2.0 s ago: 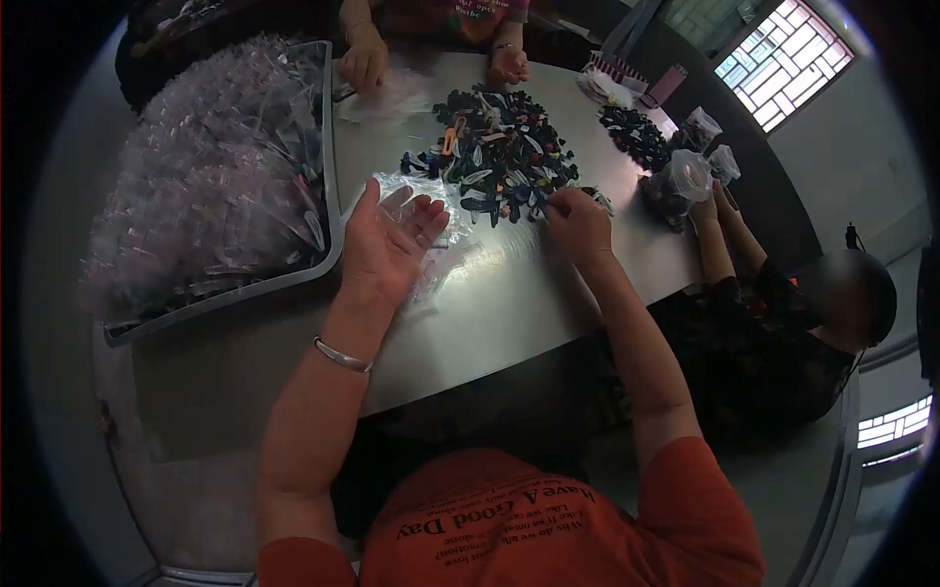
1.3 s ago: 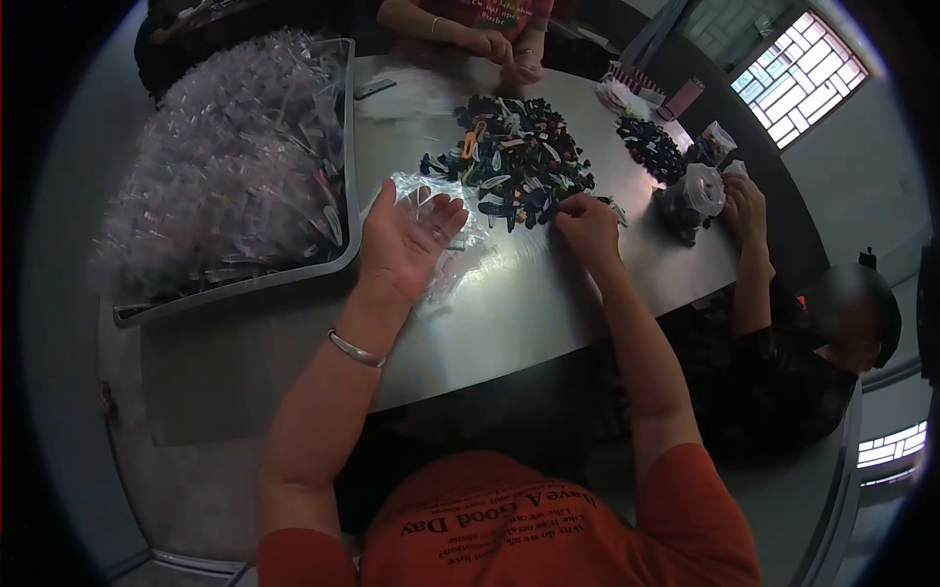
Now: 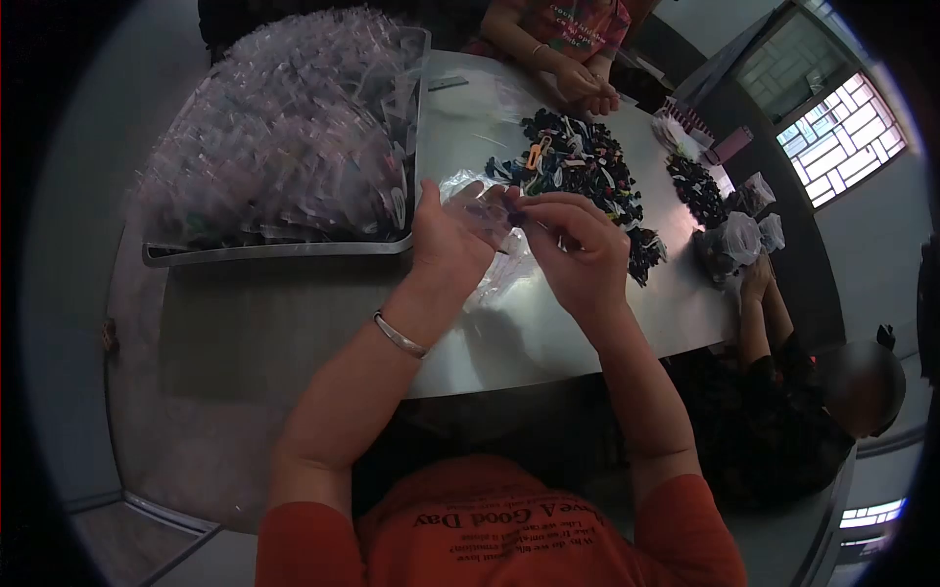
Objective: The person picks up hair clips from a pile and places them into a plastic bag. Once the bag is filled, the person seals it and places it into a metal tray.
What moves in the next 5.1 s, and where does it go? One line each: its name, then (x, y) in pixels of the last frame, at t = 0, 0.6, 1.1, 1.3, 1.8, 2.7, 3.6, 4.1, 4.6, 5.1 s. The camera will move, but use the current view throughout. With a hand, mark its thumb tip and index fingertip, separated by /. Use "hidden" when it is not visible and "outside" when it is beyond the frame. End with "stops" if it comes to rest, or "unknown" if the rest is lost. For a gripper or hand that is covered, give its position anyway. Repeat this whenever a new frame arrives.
small clear plastic bag: (485, 217) (494, 215) (480, 217) (490, 223) (504, 230) (494, 232) (502, 233) (501, 231) (496, 225) (491, 213)
dark blue hair clip: (515, 217) (497, 213) (482, 213) (490, 219) (501, 226) (487, 220) (494, 222) (491, 221) hidden hidden
dark snap hair clip: hidden hidden hidden (611, 253) (557, 261) hidden hidden hidden hidden hidden
dark hair clip with red ornament: hidden hidden hidden hidden hidden hidden hidden (618, 177) (559, 213) (518, 204)
left hand: (421, 177)/(489, 179) (435, 172)/(499, 176) (424, 182)/(485, 188) (436, 181)/(496, 193) (444, 183)/(514, 193) (452, 192)/(512, 204) (457, 192)/(511, 209) (452, 192)/(507, 207) (437, 194)/(497, 197) (439, 192)/(502, 193)
right hand: (533, 226)/(532, 211) (533, 229)/(539, 232) (584, 245)/(594, 234) (610, 255)/(617, 250) (582, 271)/(584, 272) (641, 226)/(639, 218) (605, 198)/(606, 185) (621, 178)/(616, 174) (572, 210)/(564, 199) (520, 220)/(522, 196)

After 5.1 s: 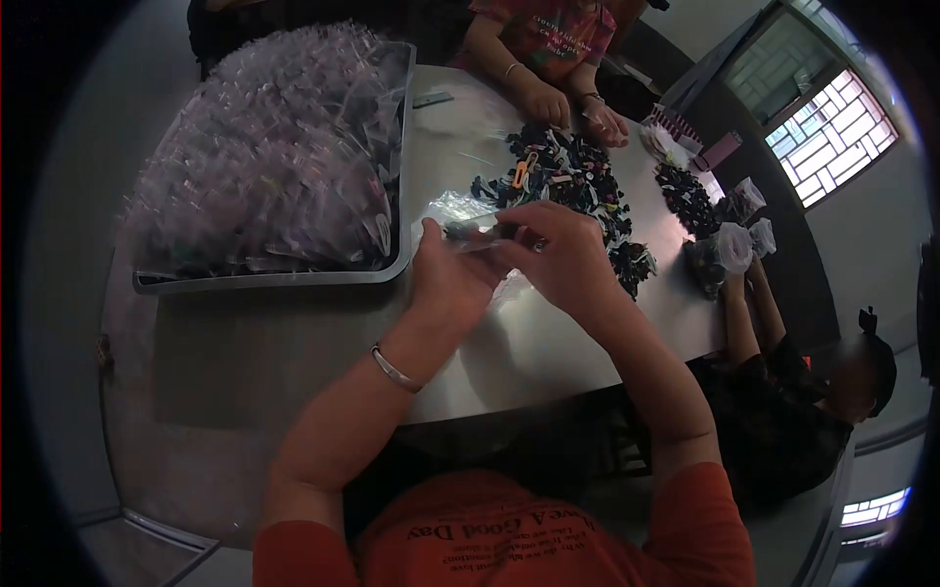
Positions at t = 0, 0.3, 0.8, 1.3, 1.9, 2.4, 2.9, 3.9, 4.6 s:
small clear plastic bag: (476, 238) (477, 232) (510, 227) (504, 227) (493, 219) (516, 202) (474, 128) hidden hidden
left hand: (423, 218)/(487, 216) (420, 218)/(482, 211) (451, 208)/(499, 210) (465, 212)/(503, 219) (464, 204)/(486, 211) (518, 241)/(512, 214) (470, 104)/(470, 112) (388, 110)/(377, 110) (486, 251)/(473, 246)
right hand: (504, 247)/(506, 222) (517, 235)/(518, 213) (551, 219)/(549, 180) (534, 186)/(526, 152) (510, 225)/(548, 165) (548, 224)/(541, 177) (554, 206)/(558, 190) (562, 213)/(563, 208) (495, 252)/(492, 242)

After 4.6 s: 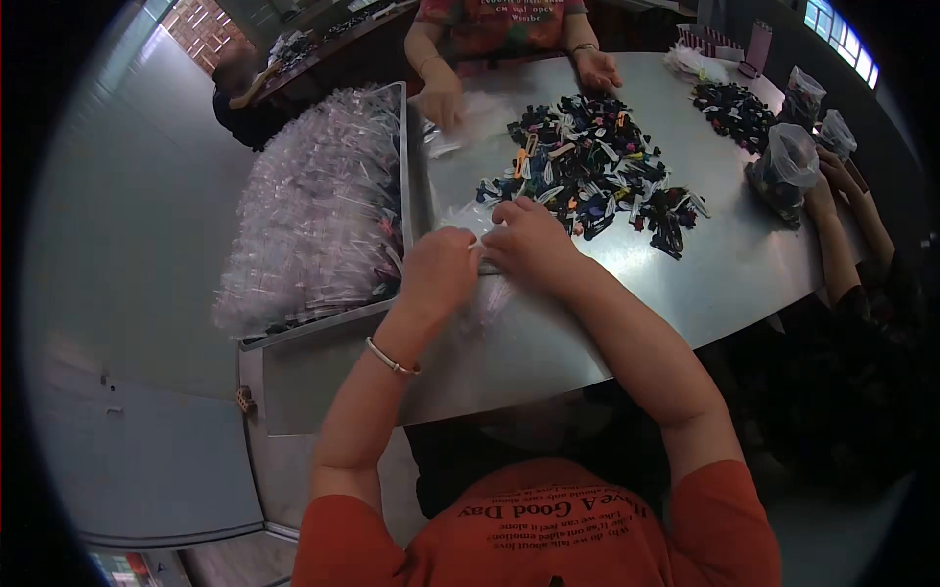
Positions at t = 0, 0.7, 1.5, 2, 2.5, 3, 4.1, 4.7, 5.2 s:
flat gray metal bar: (489, 267) (502, 238) (500, 213) (477, 269) (477, 269) (477, 269) hidden hidden hidden
left hand: (477, 255)/(465, 254) (479, 277)/(468, 263) (459, 260)/(450, 255) (455, 252)/(446, 250) (456, 246)/(427, 232) (466, 215)/(480, 225) (451, 211)/(473, 204) (455, 215)/(482, 211) (442, 218)/(468, 218)
right hand: (494, 252)/(490, 242) (518, 249)/(525, 234) (517, 227)/(527, 213) (508, 248)/(490, 242) (497, 211)/(499, 216) (500, 216)/(511, 173) (482, 230)/(486, 223) (483, 236)/(488, 223) (513, 225)/(515, 198)

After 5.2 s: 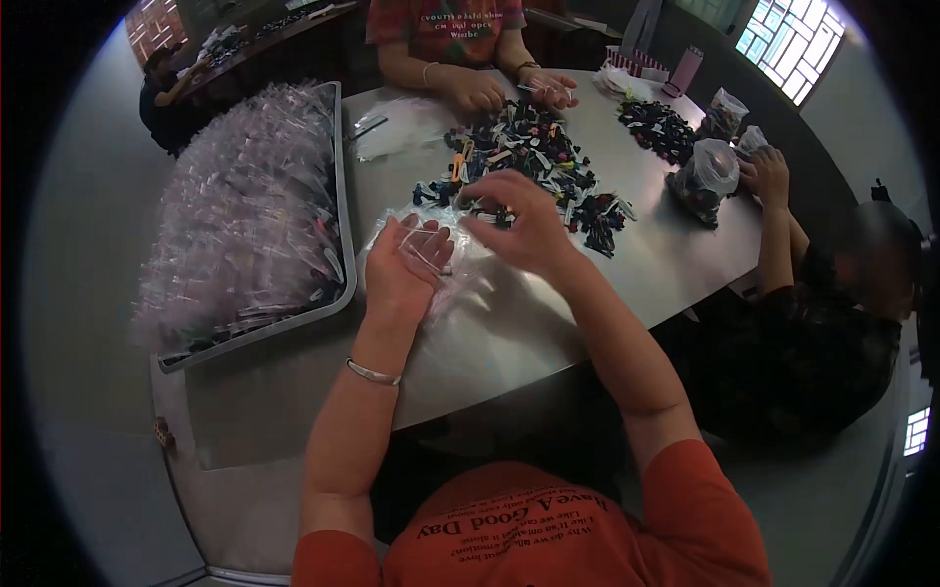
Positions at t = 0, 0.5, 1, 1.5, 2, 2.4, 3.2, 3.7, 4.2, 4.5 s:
dark snap hair clip: hidden (544, 224) (526, 241) (412, 257) (409, 248) (411, 250) (421, 252) (416, 251) (418, 250) (426, 252)
black hair clip: hidden hidden hidden hidden hidden (501, 244) (428, 254) (425, 253) hidden hidden
slim gray hair clip: hidden hidden hidden hidden hidden hidden hidden hidden (492, 237) (445, 260)
left hand: (388, 217)/(415, 218) (394, 218)/(425, 223) (382, 221)/(424, 221) (390, 231)/(435, 222) (374, 229)/(416, 218) (375, 229)/(417, 219) (387, 232)/(429, 222) (384, 232)/(422, 225) (381, 232)/(420, 224) (387, 231)/(432, 222)
right hand: (470, 222)/(473, 196) (551, 230)/(546, 219) (541, 245)/(542, 242) (440, 266)/(440, 267) (524, 248)/(524, 235) (508, 242)/(512, 236) (445, 260)/(451, 250) (500, 236)/(502, 227) (506, 245)/(513, 240) (456, 269)/(462, 260)

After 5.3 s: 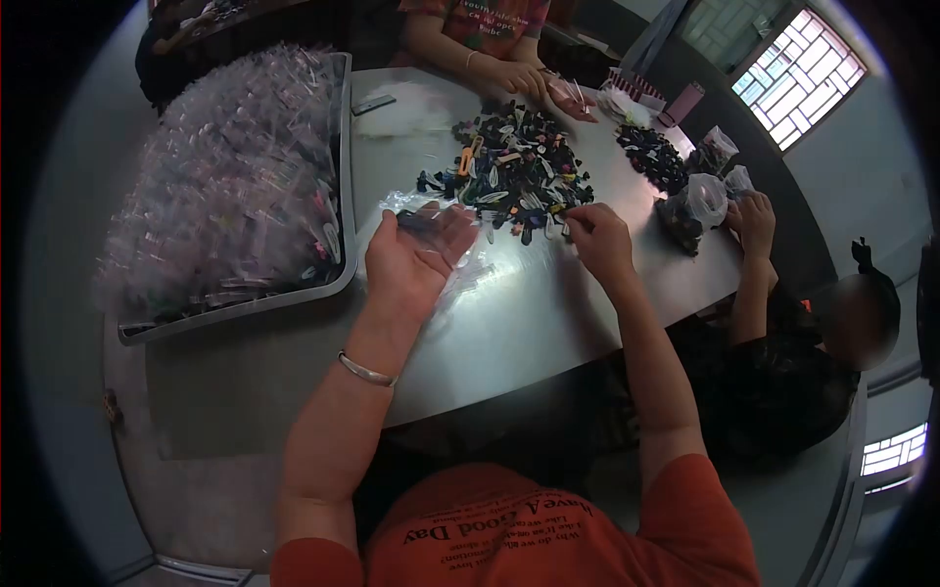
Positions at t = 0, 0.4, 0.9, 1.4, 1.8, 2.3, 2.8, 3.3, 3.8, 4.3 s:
dark hair clip with pink ornament: hidden hidden hidden hidden hidden (571, 179) (501, 216) (427, 223) (413, 221) (421, 225)
right hand: (572, 218)/(574, 211) (597, 184)/(598, 174) (561, 172)/(572, 165) (567, 180)/(568, 169) (581, 179)/(583, 173) (574, 186)/(574, 173) (502, 229)/(496, 204) (454, 226)/(452, 199) (560, 196)/(559, 185) (548, 193)/(549, 189)

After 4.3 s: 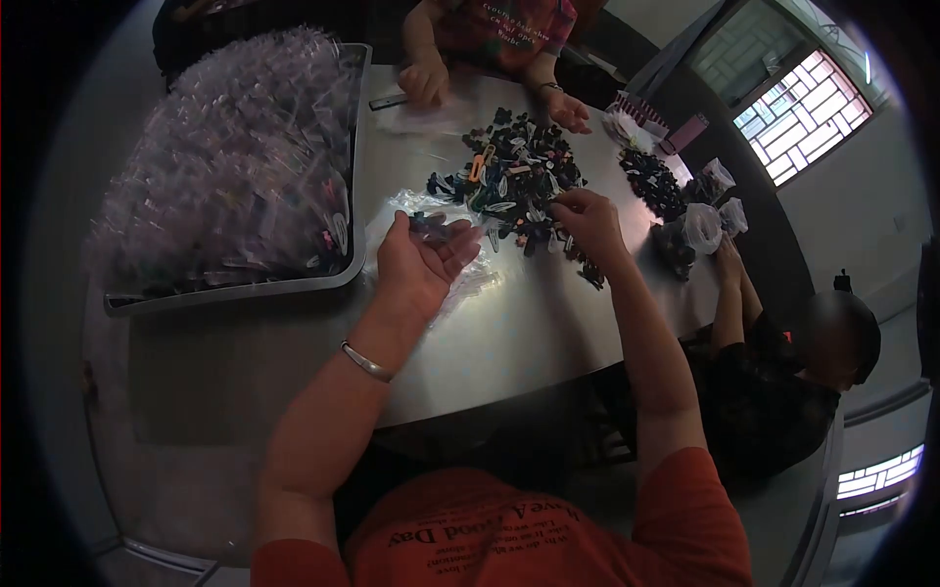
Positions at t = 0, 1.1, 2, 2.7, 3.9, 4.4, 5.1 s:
small clear plastic bag: (436, 235) (471, 216) (493, 218) (356, 223) (336, 227) (340, 225) (322, 210)
left hand: (395, 213)/(443, 215) (425, 198)/(456, 196) (475, 237)/(460, 236) (340, 190)/(328, 196) (324, 206)/(312, 207) (333, 211)/(322, 197) (350, 272)/(335, 246)
right hand: (556, 208)/(557, 204) (520, 211)/(533, 168) (528, 227)/(527, 197) (382, 239)/(378, 212) (356, 243)/(348, 225) (346, 250)/(349, 216) (345, 246)/(347, 218)

